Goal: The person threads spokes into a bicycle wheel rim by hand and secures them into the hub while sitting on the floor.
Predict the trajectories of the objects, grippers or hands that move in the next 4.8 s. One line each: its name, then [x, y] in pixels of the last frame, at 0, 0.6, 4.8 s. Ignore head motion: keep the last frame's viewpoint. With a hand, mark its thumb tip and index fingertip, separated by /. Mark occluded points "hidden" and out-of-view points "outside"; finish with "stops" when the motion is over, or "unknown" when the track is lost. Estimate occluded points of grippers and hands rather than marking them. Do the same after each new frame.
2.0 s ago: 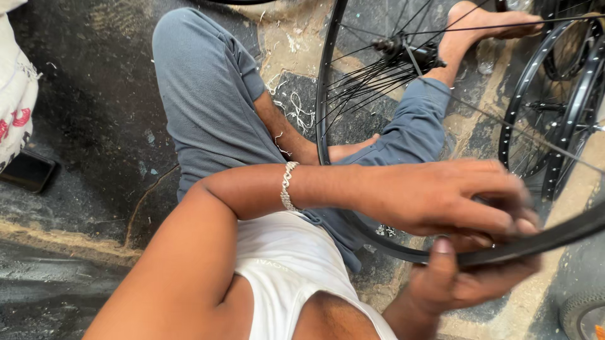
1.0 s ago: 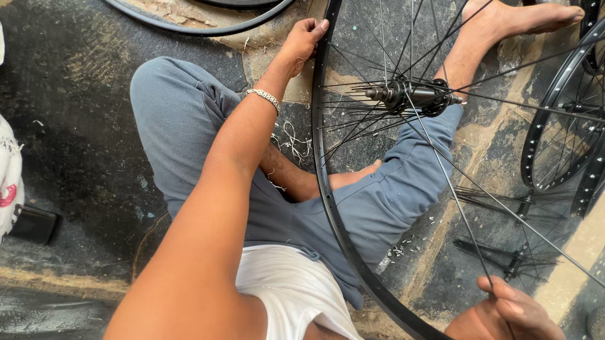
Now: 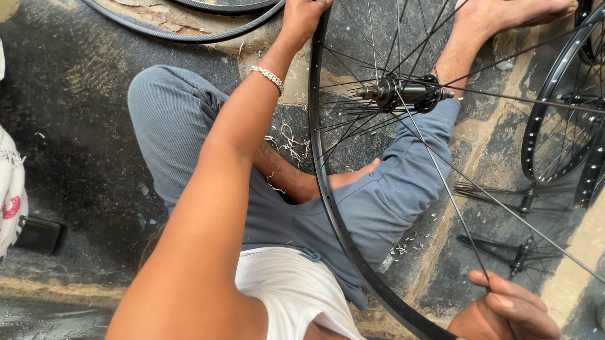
black bicycle wheel with hub and loose spokes: [408, 93] [400, 94] [586, 155]
left hand: outside outside/[581, 0] outside
right hand: [505, 321]/[499, 301] [489, 295]/[494, 285] outside

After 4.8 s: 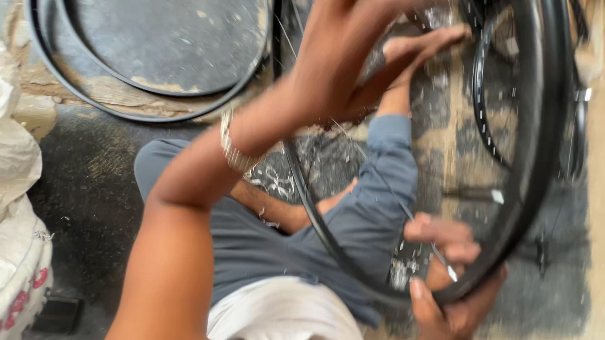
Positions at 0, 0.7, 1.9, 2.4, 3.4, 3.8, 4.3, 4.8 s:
black bicycle wheel with hub and loose spokes: [406, 85] [356, 130] [340, 125] [344, 130] [329, 111] [316, 110] [338, 80] [354, 86]
left hand: [405, 99]/[414, 79] [424, 266]/[432, 248] [428, 267]/[436, 246] [434, 271]/[442, 248] [439, 265]/[451, 246] [441, 256]/[452, 237] [332, 135]/[319, 115] [345, 157]/[335, 174]
right hand: [413, 275]/[463, 244] [412, 259]/[490, 221] [438, 260]/[461, 263] [443, 266]/[463, 263] [449, 262]/[472, 251] [456, 261]/[498, 239] [365, 229]/[374, 222] [345, 233]/[345, 211]

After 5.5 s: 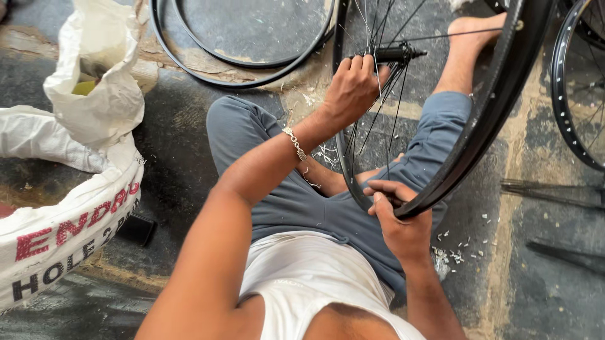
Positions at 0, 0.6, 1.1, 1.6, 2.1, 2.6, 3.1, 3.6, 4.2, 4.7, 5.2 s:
black bicycle wheel with hub and loose spokes: [397, 55] [396, 57] [395, 47] [395, 59] [397, 72] [410, 96] [398, 75] [370, 78] [356, 71] [349, 68] [354, 71]
left hand: [372, 75]/[376, 68] [371, 73]/[377, 65] [381, 120]/[374, 111] [383, 125]/[380, 120] [392, 181]/[387, 151] [350, 211]/[328, 191] [382, 185]/[384, 173] [381, 193]/[383, 180] [383, 183]/[384, 169] [382, 181]/[379, 165] [386, 191]/[383, 171]
right hand: [377, 195]/[372, 184] [369, 193]/[362, 184] [388, 183]/[382, 169] [391, 199]/[418, 177] [372, 214]/[397, 186] [450, 214]/[459, 209] [440, 226]/[443, 225] [432, 227]/[440, 222] [419, 220]/[411, 214] [470, 177]/[460, 169] [445, 181]/[437, 174]

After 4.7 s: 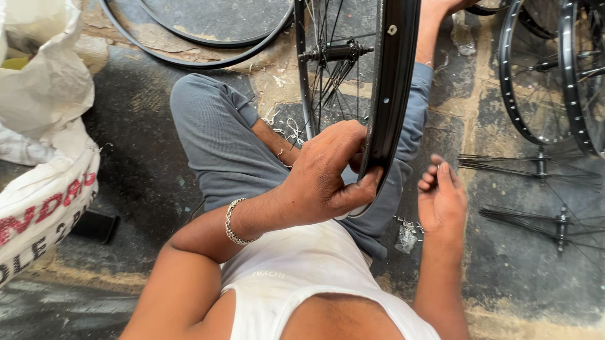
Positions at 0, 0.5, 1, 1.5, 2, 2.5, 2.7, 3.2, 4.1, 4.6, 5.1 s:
black bicycle wheel with hub and loose spokes: [342, 53] [347, 56] [349, 58] [339, 53] [319, 58] [317, 65] [314, 67] [313, 64] [312, 64] [309, 69] [309, 70]
small silver spoke nipple: hidden [415, 171] [404, 180] hidden hidden hidden hidden hidden hidden hidden hidden
left hand: [374, 172]/[373, 156] [378, 182]/[377, 162] [378, 181]/[374, 166] [385, 183]/[387, 150] [402, 172]/[396, 136] [395, 159]/[403, 135] [394, 158]/[398, 139] [389, 163]/[399, 147] [379, 154]/[386, 138] [381, 166]/[384, 154] [381, 170]/[381, 158]
right hand: [444, 167]/[435, 160] [427, 171]/[419, 165] [409, 190]/[412, 181] [390, 170]/[397, 159] [422, 169]/[423, 157] [427, 171]/[437, 168] [422, 172]/[435, 169] [422, 172]/[432, 174] [400, 162]/[420, 162] [397, 172]/[419, 171] [404, 172]/[425, 175]

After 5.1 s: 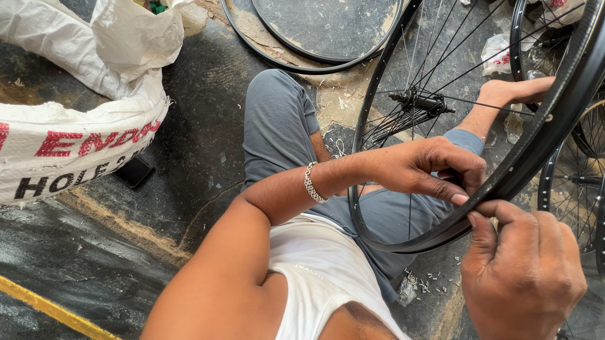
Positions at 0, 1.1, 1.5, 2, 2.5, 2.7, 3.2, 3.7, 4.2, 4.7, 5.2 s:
black bicycle wheel with hub and loose spokes: [425, 102] [427, 106] [422, 104] [416, 101] [399, 93] [399, 90] [400, 79] [413, 80] [416, 83] [418, 98] [421, 91]
small silver spoke nipple: hidden hidden hidden hidden hidden hidden hidden hidden hidden [535, 187] [538, 215]
left hand: [463, 207]/[458, 197] [460, 215]/[457, 204] [458, 209]/[470, 198] [456, 205]/[467, 197] [458, 204]/[472, 197] [459, 202]/[475, 191] [452, 188]/[479, 172] [516, 178]/[540, 161] [537, 169]/[558, 149] [522, 190]/[535, 174] [542, 186]/[560, 171]
right hand: [475, 217]/[494, 226] [479, 233]/[491, 229] [467, 225]/[487, 225] [467, 215]/[489, 213] [462, 221]/[500, 218] [467, 220]/[489, 209] [488, 211]/[497, 206] [554, 198]/[527, 199] [580, 182]/[549, 178] [567, 197]/[543, 194] [570, 201]/[546, 202]

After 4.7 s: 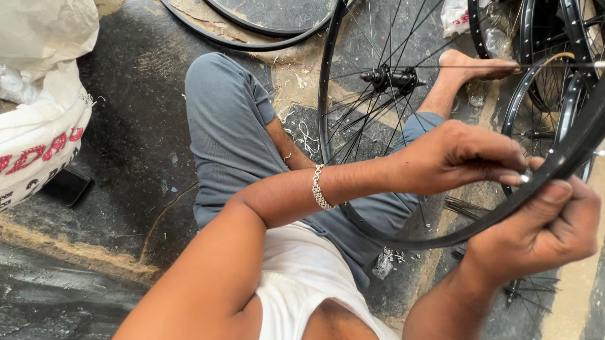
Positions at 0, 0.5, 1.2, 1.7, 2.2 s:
small silver spoke nipple: [525, 178] [523, 201] [521, 227] [538, 244] [536, 238]
left hand: [513, 183]/[526, 164] [536, 181]/[553, 162] [316, 12]/[327, 21] [328, 17]/[328, 32] [334, 6]/[335, 15]
right hand: [560, 190]/[530, 182] [560, 192]/[530, 187] [583, 208]/[548, 206] [604, 207]/[571, 206] outside/[576, 204]

